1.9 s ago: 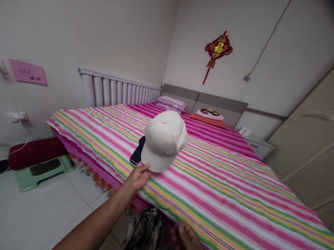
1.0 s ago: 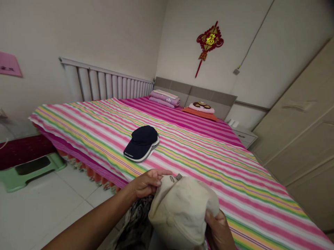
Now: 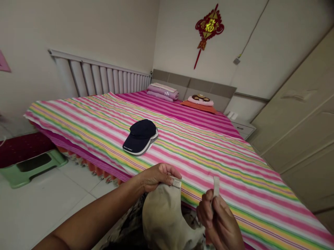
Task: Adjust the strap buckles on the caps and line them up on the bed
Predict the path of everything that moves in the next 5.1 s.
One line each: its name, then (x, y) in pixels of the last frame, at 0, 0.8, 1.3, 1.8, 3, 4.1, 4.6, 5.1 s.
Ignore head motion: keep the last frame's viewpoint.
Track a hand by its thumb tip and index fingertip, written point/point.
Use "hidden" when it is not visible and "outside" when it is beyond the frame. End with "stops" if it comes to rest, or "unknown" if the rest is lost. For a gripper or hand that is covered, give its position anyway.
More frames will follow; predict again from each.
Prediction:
beige baseball cap: (167, 219) (170, 223) (166, 219) (163, 218) (163, 220) (164, 224) stops
left hand: (175, 183)/(179, 176) (180, 194)/(179, 183) (171, 176)/(172, 171) (170, 178)/(171, 173) (174, 186)/(173, 177) (175, 189)/(175, 182) stops
right hand: (214, 196)/(206, 196) (181, 188)/(183, 186) (191, 179)/(192, 188) (184, 181)/(186, 190) (178, 182)/(181, 192) (179, 184)/(180, 194) (178, 188)/(180, 196) (180, 186)/(179, 196)

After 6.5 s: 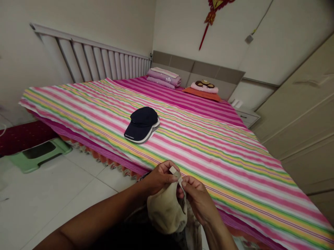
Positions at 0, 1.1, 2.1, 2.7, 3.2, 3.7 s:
beige baseball cap: (167, 207) (181, 212) (175, 213) (175, 213) (178, 212) (181, 216)
left hand: (178, 180)/(177, 171) (188, 181)/(186, 179) (184, 178)/(179, 180) (189, 184)/(185, 187) (185, 184)/(182, 187) (187, 181)/(184, 183)
right hand: (182, 179)/(183, 185) (199, 181)/(196, 193) (184, 189)/(183, 183) (184, 191)/(184, 186) (198, 187)/(197, 195) (202, 184)/(204, 192)

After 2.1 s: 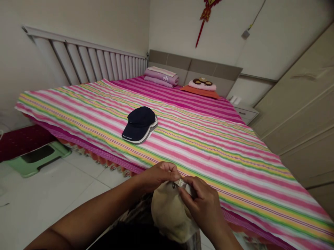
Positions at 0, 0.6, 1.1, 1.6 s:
beige baseball cap: (171, 212) (172, 213) (175, 211) (178, 215)
left hand: (180, 176)/(175, 179) (185, 182)/(181, 186) (182, 183)/(178, 186) (184, 180)/(181, 182)
right hand: (181, 188)/(179, 181) (181, 190)/(180, 185) (194, 185)/(193, 194) (199, 182)/(201, 190)

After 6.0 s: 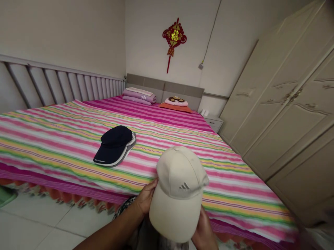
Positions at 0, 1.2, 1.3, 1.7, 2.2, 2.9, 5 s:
beige baseball cap: (178, 191) (220, 152) (222, 151) (215, 165) (214, 163) (212, 165) (210, 167)
left hand: (160, 182)/(163, 177) (147, 198)/(153, 197) (147, 199)/(153, 198) (148, 199)/(155, 197) (149, 198)/(155, 197) (148, 199)/(154, 198) (92, 160)/(96, 162)
right hand: (197, 195)/(185, 193) (231, 166)/(232, 160) (232, 166)/(232, 161) (229, 179)/(227, 178) (217, 179)/(220, 176) (216, 181)/(218, 179) unknown

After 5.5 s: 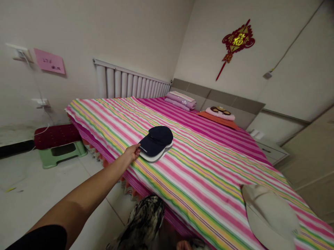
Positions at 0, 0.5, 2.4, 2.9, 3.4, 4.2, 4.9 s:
navy baseball cap: (156, 140) (168, 136) (186, 200) (188, 213) (196, 229) (193, 246) (185, 249)
left hand: (138, 144)/(140, 145) (157, 151)/(158, 143) unknown

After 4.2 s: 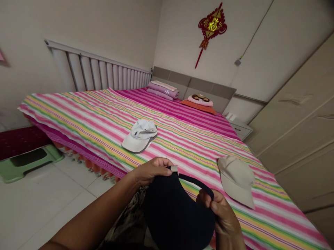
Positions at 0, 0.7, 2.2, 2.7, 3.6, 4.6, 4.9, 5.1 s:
navy baseball cap: (176, 212) (169, 215) (167, 212) (168, 212) (167, 215) (169, 217) stops
left hand: (172, 174)/(174, 171) (176, 178)/(178, 178) (169, 179)/(173, 169) (169, 179)/(173, 170) (169, 181)/(174, 172) (172, 181)/(177, 172) (172, 180)/(174, 173) (172, 180)/(174, 173)
right hand: (213, 202)/(207, 203) (197, 180)/(191, 187) (182, 174)/(185, 181) (182, 175)/(183, 181) (181, 178)/(182, 185) (185, 175)/(187, 181) (184, 176)/(186, 183) (182, 178)/(183, 184)

